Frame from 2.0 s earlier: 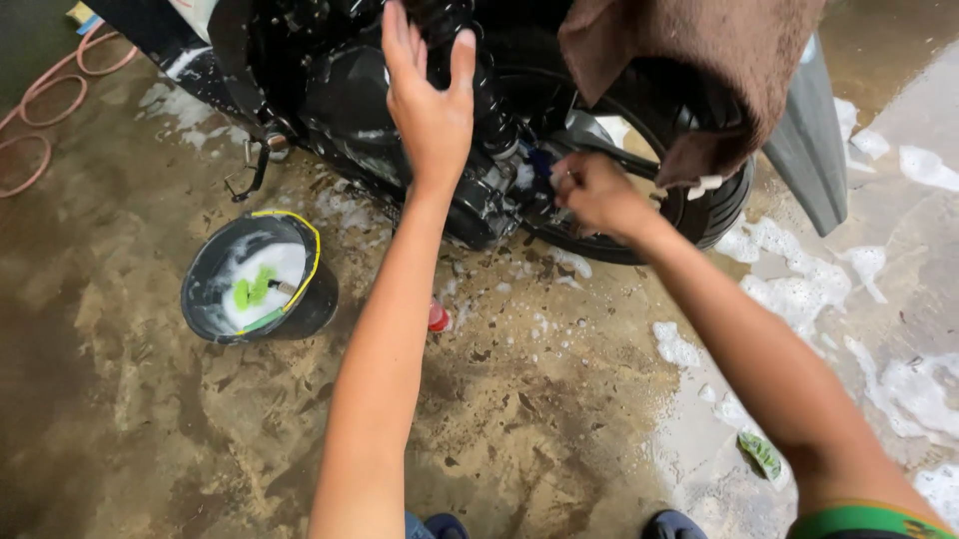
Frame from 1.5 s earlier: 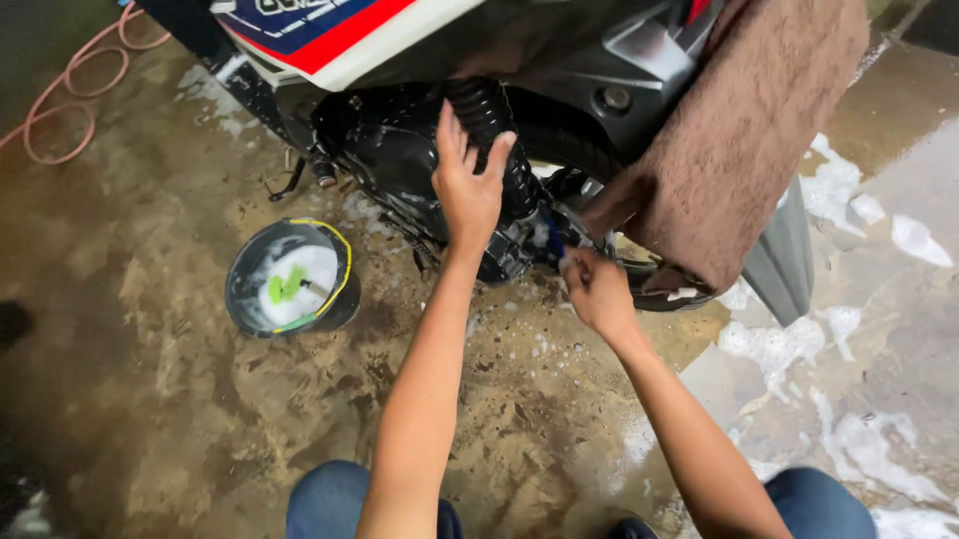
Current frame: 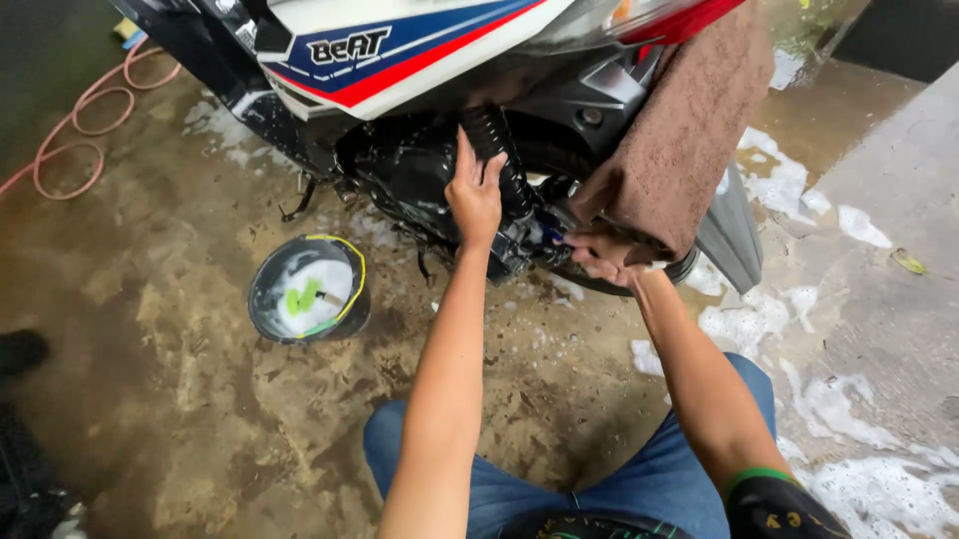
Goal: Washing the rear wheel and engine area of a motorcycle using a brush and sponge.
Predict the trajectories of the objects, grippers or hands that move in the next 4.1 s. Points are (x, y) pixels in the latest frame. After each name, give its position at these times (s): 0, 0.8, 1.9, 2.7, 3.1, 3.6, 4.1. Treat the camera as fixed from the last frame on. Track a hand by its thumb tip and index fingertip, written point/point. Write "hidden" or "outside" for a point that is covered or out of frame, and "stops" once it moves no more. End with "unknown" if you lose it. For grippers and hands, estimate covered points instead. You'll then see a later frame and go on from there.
blue toothbrush: (560, 238) (557, 253) (533, 244) (531, 227) (533, 244) (512, 265) (508, 263)
left hand: (506, 155)/(462, 124) (503, 156)/(460, 128) (481, 206)/(483, 178) (474, 210)/(478, 170) (466, 222)/(477, 168) stops
right hand: (570, 238)/(576, 257) (581, 277)/(580, 273) (561, 268)/(568, 260) (559, 248)/(571, 238) (550, 269)/(564, 258) (532, 288)/(527, 280) (508, 278)/(497, 287)

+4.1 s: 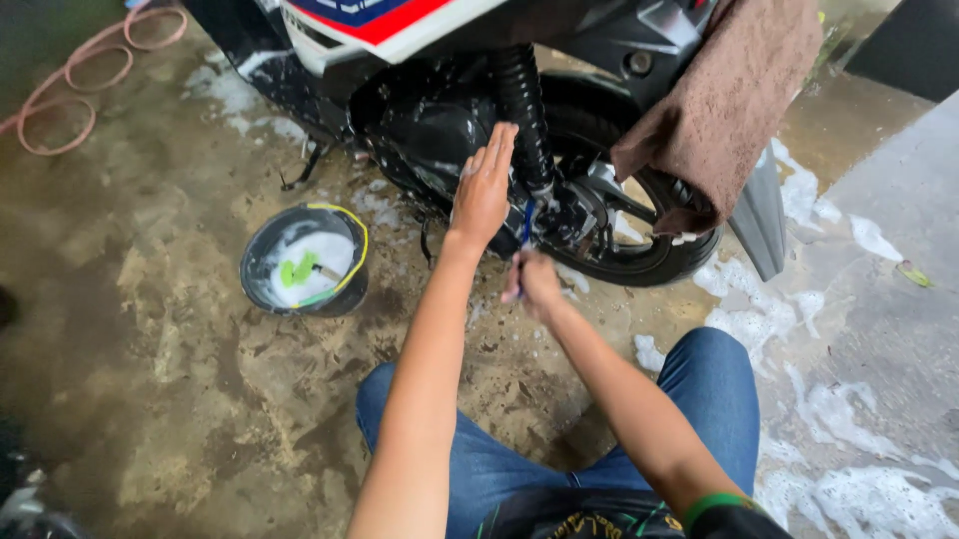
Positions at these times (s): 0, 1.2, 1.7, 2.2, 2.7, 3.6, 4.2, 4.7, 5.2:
blue toothbrush: (526, 237) (532, 232) (530, 236) (528, 246) (540, 229) (559, 203) (556, 215) (547, 246) (534, 240)
left hand: (494, 182)/(513, 124) (499, 181)/(517, 125) (498, 185)/(515, 124) (498, 176)/(513, 122) (497, 176)/(510, 124) (491, 176)/(505, 124) (493, 183)/(506, 122) (512, 222)/(525, 175) (525, 232)/(513, 209)
right hand: (524, 252)/(512, 260) (527, 250)/(521, 257) (524, 252)/(516, 261) (529, 259)/(520, 252) (568, 207)/(572, 208) (567, 196)/(570, 193) (577, 210)/(573, 209) (550, 267)/(553, 272) (532, 254)/(532, 265)

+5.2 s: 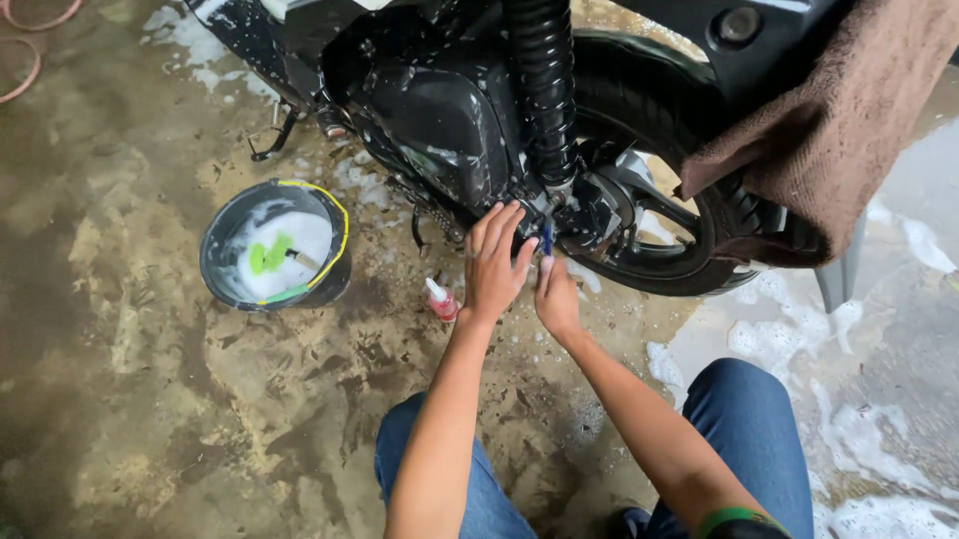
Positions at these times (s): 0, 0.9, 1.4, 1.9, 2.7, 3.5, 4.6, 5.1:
blue toothbrush: (547, 244) (546, 252) (557, 248) (568, 238) (586, 283) (596, 254) (609, 241) (571, 284)
left hand: (538, 239)/(526, 211) (543, 237)/(526, 211) (552, 249)/(540, 222) (565, 250)/(563, 223) (557, 234)/(552, 219) (555, 295)/(561, 286) (563, 284)/(573, 276) (563, 319)/(567, 321)
right hand: (544, 262)/(543, 273) (546, 276)/(543, 290) (556, 270)/(552, 281) (573, 269)/(567, 279) (593, 305)/(594, 314) (609, 262)/(626, 270) (628, 249)/(636, 247) (603, 307)/(596, 304)

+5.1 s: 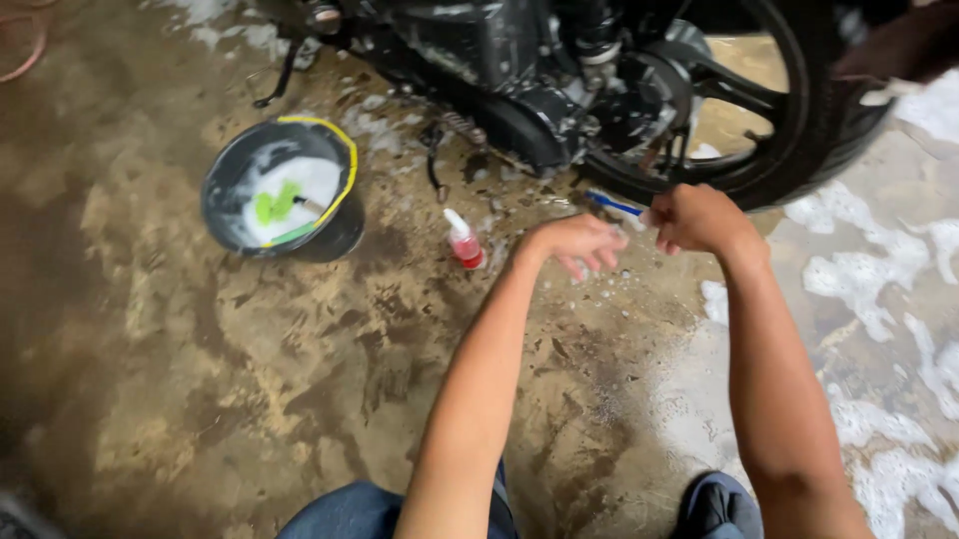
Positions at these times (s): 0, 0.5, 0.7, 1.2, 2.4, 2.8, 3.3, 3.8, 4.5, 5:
blue toothbrush: (622, 207) (374, 177) (343, 171) (338, 177) hidden hidden hidden hidden hidden hidden
green chenille wash sponge: (276, 202) (317, 192) (331, 188) (340, 199) outside outside outside (660, 74) (728, 96) (698, 46)
left hand: (614, 247)/(618, 252) (344, 217)/(338, 225) (320, 208)/(320, 209) (352, 231)/(343, 208) outside outside (596, 35)/(618, 14) (625, 135)/(649, 105) (664, 157)/(660, 111) (663, 166)/(658, 126)
right hand: (663, 229)/(654, 229) (393, 193)/(403, 194) (361, 189)/(362, 179) (340, 223)/(345, 218) outside outside (645, 33)/(631, 36) (675, 95)/(651, 93) (707, 147)/(711, 102) (708, 50)/(674, 28)

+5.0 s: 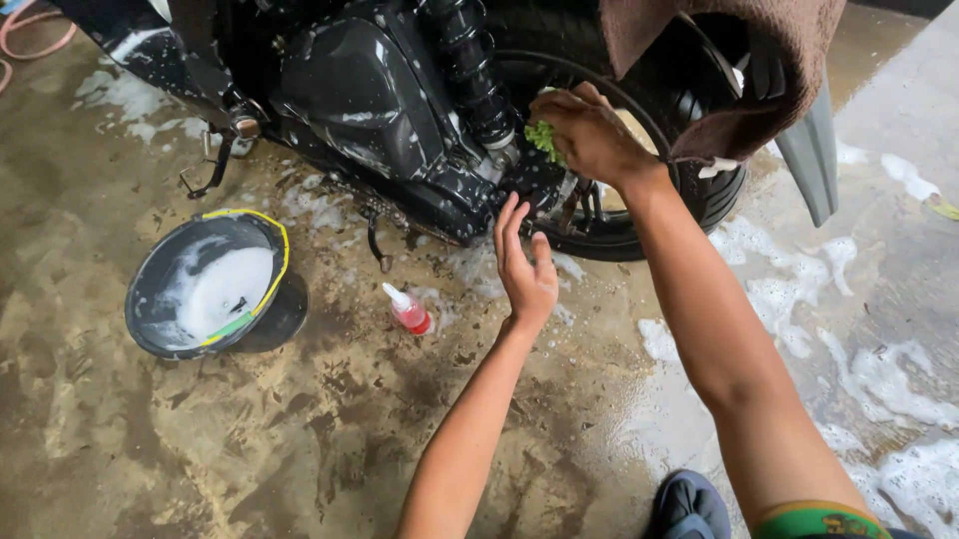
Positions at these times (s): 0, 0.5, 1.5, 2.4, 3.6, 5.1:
green chenille wash sponge: (548, 139) (565, 219) (550, 228) (557, 233) (428, 18) (290, 265)
left hand: (540, 238)/(527, 206) (526, 233)/(516, 210) (539, 230)/(515, 230) (563, 261)/(559, 242) (408, 116)/(404, 67) (275, 295)/(276, 284)
right hand: (564, 137)/(532, 122) (578, 222)/(579, 198) (554, 242)/(563, 223) (578, 222)/(571, 222) (424, 60)/outside (295, 262)/(284, 245)

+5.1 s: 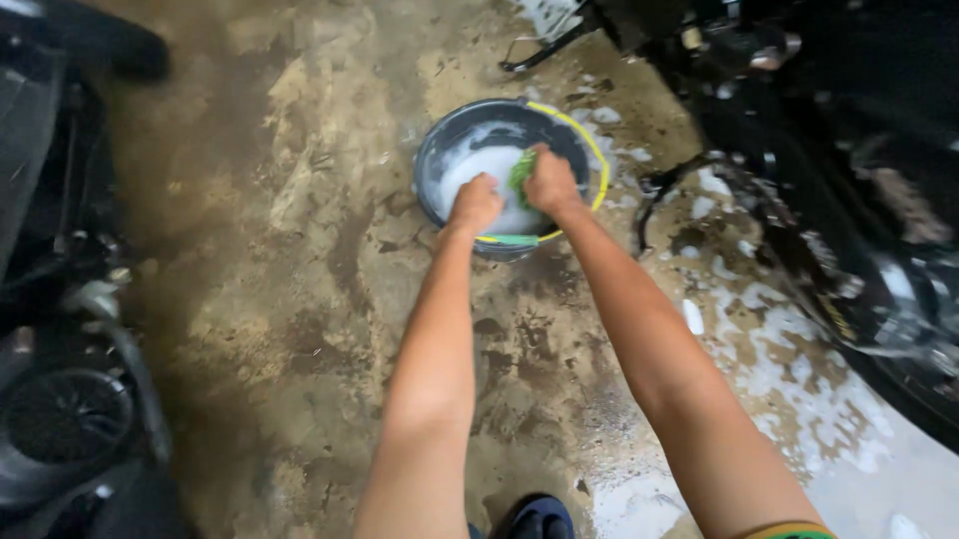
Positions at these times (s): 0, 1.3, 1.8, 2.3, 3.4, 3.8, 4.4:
green chenille wash sponge: (524, 177) outside outside outside outside outside outside
left hand: (494, 197)/(497, 186) outside outside outside outside outside outside
right hand: (534, 178)/(531, 153) outside outside outside outside outside outside

